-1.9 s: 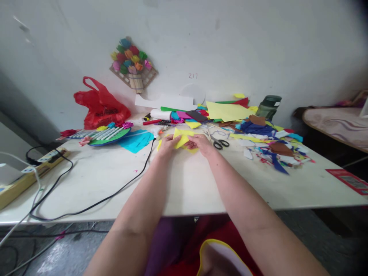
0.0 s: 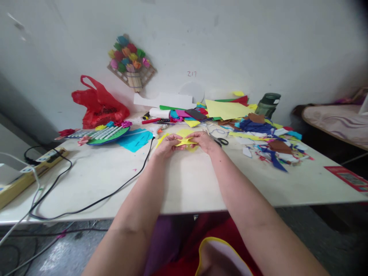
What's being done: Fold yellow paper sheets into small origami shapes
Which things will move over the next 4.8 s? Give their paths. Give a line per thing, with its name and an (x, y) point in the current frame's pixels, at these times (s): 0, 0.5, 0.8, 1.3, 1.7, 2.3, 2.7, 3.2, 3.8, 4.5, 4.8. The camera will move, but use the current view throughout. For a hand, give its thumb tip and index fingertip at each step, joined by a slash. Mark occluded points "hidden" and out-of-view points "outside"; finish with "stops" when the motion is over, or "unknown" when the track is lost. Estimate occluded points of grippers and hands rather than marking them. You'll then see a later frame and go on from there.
left hand: (181, 142)/(180, 139) (179, 139)/(180, 139) (184, 143)/(182, 138) (180, 134)/(180, 135) (185, 138)/(183, 139) (182, 137)/(179, 140) (183, 137)/(179, 141) (184, 138)/(181, 140) (183, 135)/(180, 139) (188, 140)/(183, 144) (189, 142)/(182, 145)
right hand: (187, 140)/(186, 138) (190, 137)/(187, 140) (186, 137)/(189, 139) (185, 138)/(189, 140) (183, 137)/(186, 139) (184, 139)/(186, 144) (181, 140)/(185, 144) (179, 141)/(187, 143) (186, 132)/(187, 137) stops

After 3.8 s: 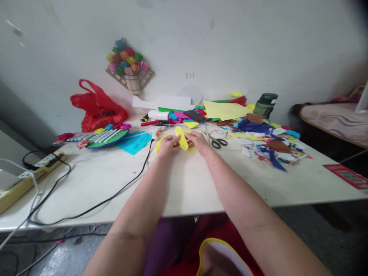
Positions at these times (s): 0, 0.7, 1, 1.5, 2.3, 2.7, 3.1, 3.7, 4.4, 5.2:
yellow origami paper piece: (182, 140) (185, 146) (186, 148) (187, 149) (187, 148) (187, 149) (181, 142) (182, 142) stops
left hand: (182, 136)/(179, 140) (187, 142)/(182, 145) (188, 144)/(181, 146) (190, 145)/(184, 148) (190, 146)/(186, 148) (190, 147)/(184, 150) (181, 138)/(178, 142) (183, 138)/(178, 142) (180, 137)/(179, 138) (183, 142)/(181, 140)
right hand: (185, 133)/(186, 138) (185, 135)/(186, 138) (185, 135)/(188, 138) (181, 140)/(184, 140) (184, 135)/(185, 139) (185, 134)/(185, 137) (181, 139)/(183, 143) (181, 141)/(184, 143) (184, 136)/(186, 140) (185, 139)/(186, 138)

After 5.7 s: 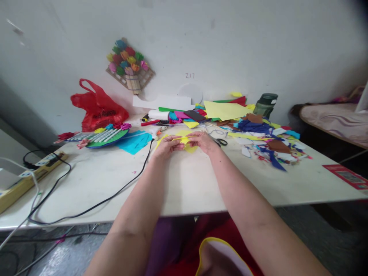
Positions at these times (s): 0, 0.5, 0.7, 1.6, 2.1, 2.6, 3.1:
right hand: (187, 139)/(186, 137) (189, 140)/(187, 137) (189, 140)/(187, 137) (187, 138)/(187, 140) (187, 141)/(187, 137) (185, 145)/(189, 147) (183, 143)/(190, 146)

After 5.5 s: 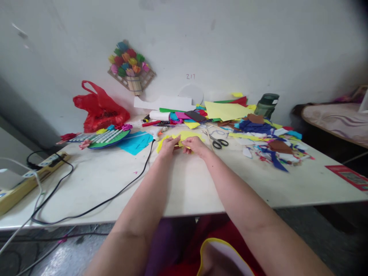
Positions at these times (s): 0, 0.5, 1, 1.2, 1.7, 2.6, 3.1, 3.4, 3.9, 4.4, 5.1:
yellow origami paper piece: (181, 142) (179, 139) (178, 137) (178, 137) (181, 139) (182, 138) (183, 139) (182, 138) (183, 139) (186, 143) (187, 147)
left hand: (180, 135)/(178, 141) (174, 131)/(176, 136) (180, 134)/(177, 139) (180, 134)/(178, 139) (183, 136)/(179, 141) (180, 138)/(180, 140) (182, 139)/(181, 140) (181, 139)/(180, 139) (181, 138)/(180, 139) (184, 140)/(182, 142) (188, 145)/(186, 145)
right hand: (181, 143)/(184, 147) (181, 141)/(184, 146) (180, 141)/(182, 145) (181, 141)/(183, 145) (181, 140)/(182, 144) (182, 138)/(183, 142) (181, 138)/(184, 143) (181, 140)/(183, 137) (183, 139)/(184, 136) (187, 133)/(187, 136) (185, 136)/(190, 140)

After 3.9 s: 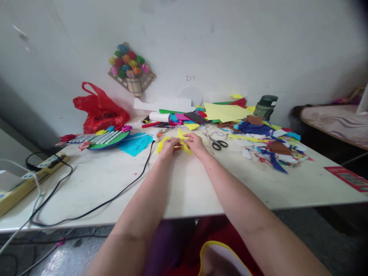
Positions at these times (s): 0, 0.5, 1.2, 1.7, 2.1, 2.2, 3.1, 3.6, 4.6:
yellow origami paper piece: (183, 140) (186, 144) (187, 149) (187, 146) (183, 140) (182, 140) (182, 141) (181, 141) (179, 138)
left hand: (181, 139)/(180, 141) (184, 141)/(182, 143) (188, 146)/(186, 147) (186, 143)/(184, 144) (181, 139)/(181, 139) (182, 140)/(181, 140) (181, 138)/(177, 143) (179, 142)/(178, 141) (179, 135)/(178, 140)
right hand: (183, 140)/(183, 137) (187, 135)/(186, 138) (185, 137)/(189, 142) (189, 133)/(188, 138) (183, 137)/(183, 142) (182, 139)/(184, 143) (184, 142)/(185, 140) (187, 142)/(185, 140) (186, 138)/(186, 134)

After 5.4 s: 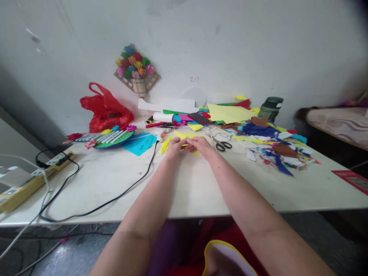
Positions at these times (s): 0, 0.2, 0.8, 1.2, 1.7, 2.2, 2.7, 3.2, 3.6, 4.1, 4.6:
yellow origami paper piece: (182, 138) (182, 138) (184, 140) (182, 138) (186, 138) (185, 140) (185, 139) (180, 146) (178, 149) (173, 154) (175, 157)
narrow folded yellow paper piece: hidden hidden hidden (167, 143) (167, 143) (165, 142) (163, 137) (163, 140) (163, 143) hidden hidden
right hand: (186, 139)/(186, 144) (186, 140)/(188, 144) (184, 140)/(188, 145) (185, 140)/(184, 141) (188, 139)/(187, 139) (187, 141)/(186, 141) (187, 141)/(186, 141) (183, 148)/(182, 145) (180, 152)/(177, 149) (180, 152)/(176, 150) (199, 140)/(196, 138)

